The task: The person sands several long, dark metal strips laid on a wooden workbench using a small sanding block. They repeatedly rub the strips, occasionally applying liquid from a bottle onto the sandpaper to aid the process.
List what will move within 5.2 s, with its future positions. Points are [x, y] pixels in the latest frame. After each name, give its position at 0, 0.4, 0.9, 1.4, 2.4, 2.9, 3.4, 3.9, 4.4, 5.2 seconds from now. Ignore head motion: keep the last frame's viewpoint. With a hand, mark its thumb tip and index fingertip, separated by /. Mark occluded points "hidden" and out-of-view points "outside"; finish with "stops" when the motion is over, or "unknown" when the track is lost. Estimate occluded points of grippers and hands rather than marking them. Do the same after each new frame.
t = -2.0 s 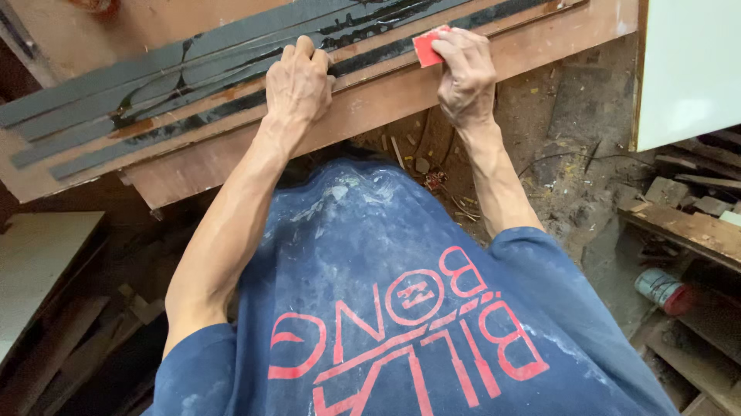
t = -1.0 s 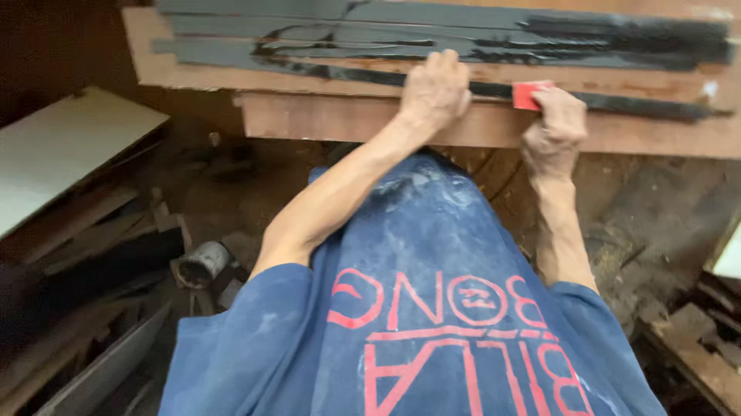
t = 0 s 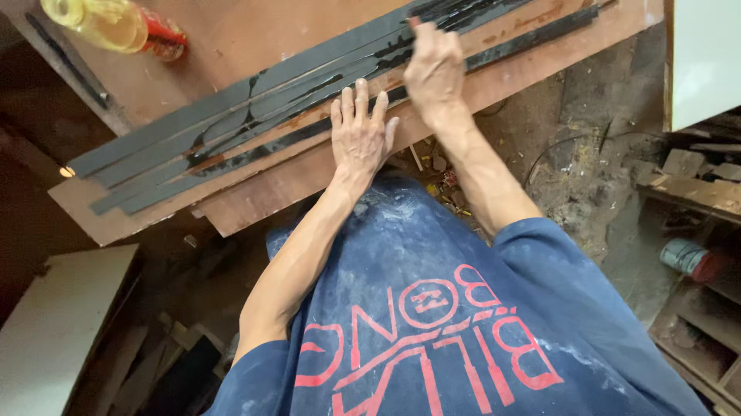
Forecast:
small red sanding card: [415, 23] [489, 38] [433, 85] [484, 81] [523, 65] [530, 39] [428, 82] [410, 78] [397, 79] hidden
long narrow dark strip: [366, 106] [367, 98] [356, 104] [365, 105] [401, 97] [413, 93] [383, 95] [367, 96] [344, 100] [348, 99]
left hand: [393, 121]/[380, 92] [388, 113]/[378, 86] [384, 99]/[380, 91] [382, 100]/[376, 95] [382, 109]/[376, 101] [373, 111]/[369, 104] [375, 100]/[371, 93] [368, 105]/[378, 87] [248, 145]/[234, 137] [121, 190]/[107, 187]
right hand: [425, 35]/[419, 33] [490, 44]/[483, 33] [454, 96]/[446, 86] [481, 77]/[479, 76] [526, 67]/[520, 66] [540, 51]/[529, 47] [439, 93]/[431, 83] [430, 94]/[420, 77] [416, 91]/[405, 77] [438, 58]/[435, 52]

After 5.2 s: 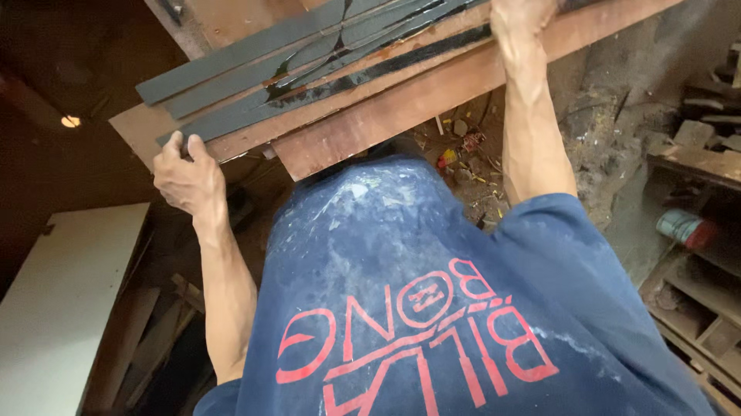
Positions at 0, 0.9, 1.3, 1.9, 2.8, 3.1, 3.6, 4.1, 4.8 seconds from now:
small red sanding card: hidden hidden [468, 7] [447, 41] [470, 43] [452, 67] [421, 87] [414, 80] [443, 69]
long narrow dark strip: [446, 45] [446, 45] [446, 45] [471, 24] [488, 31] [472, 43] [466, 52] [456, 52] [460, 48]
long dark grey strip: [405, 29] [394, 36] [397, 22] [392, 22] [409, 36] [415, 44] [392, 53] [269, 94] [269, 94]
left hand: [193, 139]/[177, 135] [208, 132]/[188, 136] [184, 130]/[193, 129] [184, 144]/[182, 120] [243, 125]/[230, 114] [252, 130]/[244, 109] [263, 134]/[241, 97] [270, 132]/[268, 126] [275, 134]/[276, 127]
right hand: outside outside/[427, 4] outside [445, 54]/[447, 38] [465, 58]/[470, 43] [449, 73]/[453, 66] [436, 91]/[432, 83] [432, 89]/[424, 83] [464, 72]/[456, 61]

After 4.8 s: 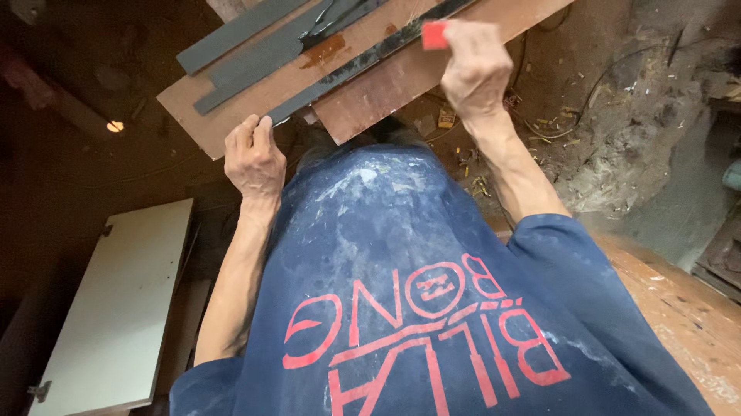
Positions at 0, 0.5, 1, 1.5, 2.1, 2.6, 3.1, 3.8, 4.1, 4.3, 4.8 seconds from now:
small red sanding card: [437, 35] [395, 45] [371, 71] [378, 31] [334, 99] [334, 50] [302, 94] [284, 122] [300, 93] [279, 126] [295, 116]
long narrow dark strip: [449, 8] [436, 5] [420, 20] [408, 24] [376, 47] [382, 29] [368, 31] [377, 49] [355, 60] [350, 65] [382, 48]
left hand: [266, 123]/[265, 116] [267, 121]/[266, 115] [264, 130]/[263, 124] [265, 124]/[256, 114] [251, 136]/[254, 117] [246, 124]/[233, 112] [241, 122]/[222, 107] [249, 132]/[229, 116] [247, 135]/[228, 119] stops
right hand: [461, 34]/[450, 23] [415, 55]/[405, 47] [378, 77]/[369, 73] [396, 49]/[386, 36] [347, 95]/[344, 93] [352, 66]/[344, 54] [321, 99]/[308, 90] [310, 107]/[297, 108] [321, 100]/[316, 89] [296, 133]/[284, 122] [310, 105]/[302, 103]

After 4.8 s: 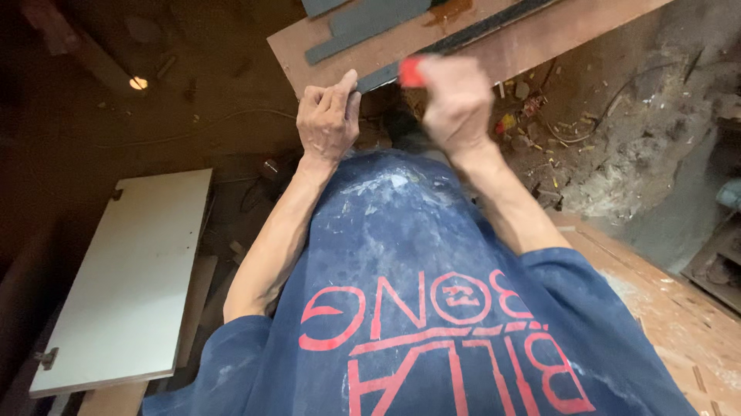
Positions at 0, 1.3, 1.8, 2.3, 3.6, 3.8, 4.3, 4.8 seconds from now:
small red sanding card: [413, 72] [469, 41] [396, 90] [409, 101] [381, 120] [368, 128] [450, 55] [450, 79]
long narrow dark strip: [521, 10] [499, 20] [458, 46] [461, 50] [472, 58] [471, 59] [429, 74] [484, 53]
left hand: [357, 92]/[353, 69] [359, 96]/[353, 88] [357, 99]/[351, 90] [352, 103]/[358, 92] [346, 102]/[358, 90] [343, 104]/[358, 91] [351, 116]/[365, 92] [346, 124]/[368, 94]
right hand: [435, 62]/[423, 59] [471, 55]/[463, 38] [407, 100]/[399, 89] [427, 97]/[420, 86] [398, 121]/[384, 115] [388, 128]/[375, 124] [462, 78]/[450, 59] [468, 82]/[459, 72]

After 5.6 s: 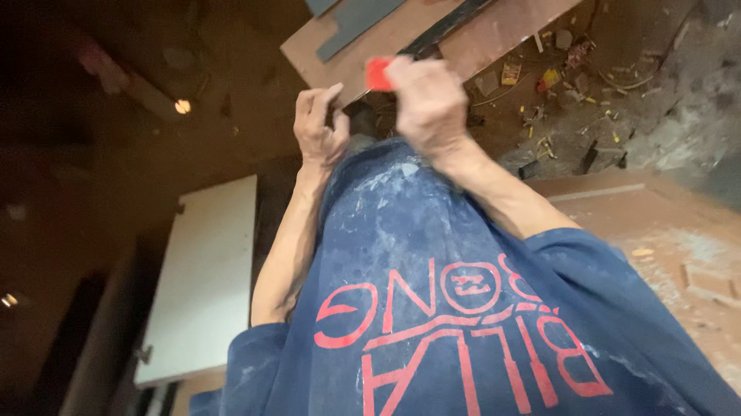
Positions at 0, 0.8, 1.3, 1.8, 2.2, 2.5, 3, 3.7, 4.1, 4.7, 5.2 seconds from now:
small red sanding card: [381, 74] [393, 92] [403, 50] [393, 85] [434, 54] outside outside outside outside [359, 112] [357, 108]
long narrow dark strip: [463, 14] [437, 32] [460, 15] [456, 17] outside outside outside outside outside outside [456, 15]
long dark grey strip: [376, 14] [376, 14] [376, 14] [376, 14] [376, 14] [376, 14] outside outside outside [294, 71] [294, 71]
left hand: [335, 110]/[338, 86] [347, 116]/[357, 81] [349, 116]/[366, 76] [347, 116]/[364, 81] [357, 104]/[360, 85] [332, 100]/[329, 93] [321, 76]/[309, 61] [326, 84]/[323, 76] [310, 86]/[305, 84] [327, 102]/[302, 93] [327, 97]/[300, 92]
right hand: [405, 78]/[398, 65] [407, 89]/[404, 86] [422, 66]/[415, 59] [408, 91]/[395, 80] [451, 61]/[443, 45] outside outside outside outside [378, 113]/[359, 103] [370, 109]/[355, 96]

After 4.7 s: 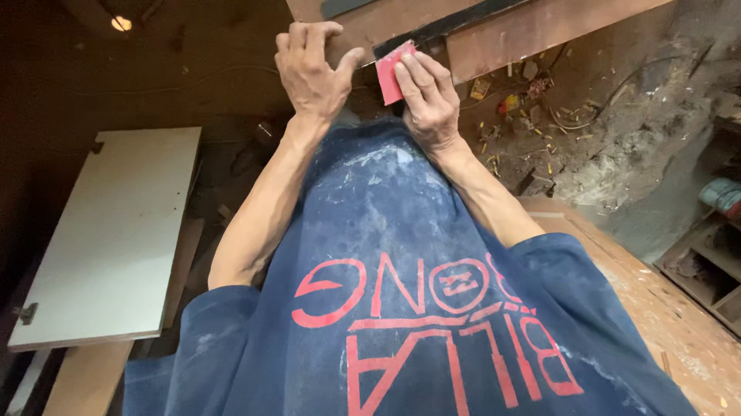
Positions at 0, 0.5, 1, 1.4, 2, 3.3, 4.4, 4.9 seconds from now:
small red sanding card: [394, 73] [392, 67] [396, 57] [444, 56] [548, 16] outside outside outside
long narrow dark strip: [492, 7] [483, 4] outside outside outside outside outside outside
left hand: [356, 52]/[334, 33] [358, 46]/[331, 30] [359, 46]/[332, 33] [356, 49]/[331, 36] [362, 57]/[351, 37] [543, 13]/outside [556, 14]/outside [672, 17]/outside
right hand: [411, 80]/[399, 61] [404, 73]/[395, 53] [408, 59]/[405, 44] [452, 57]/[450, 41] [550, 23]/[551, 8] outside outside outside

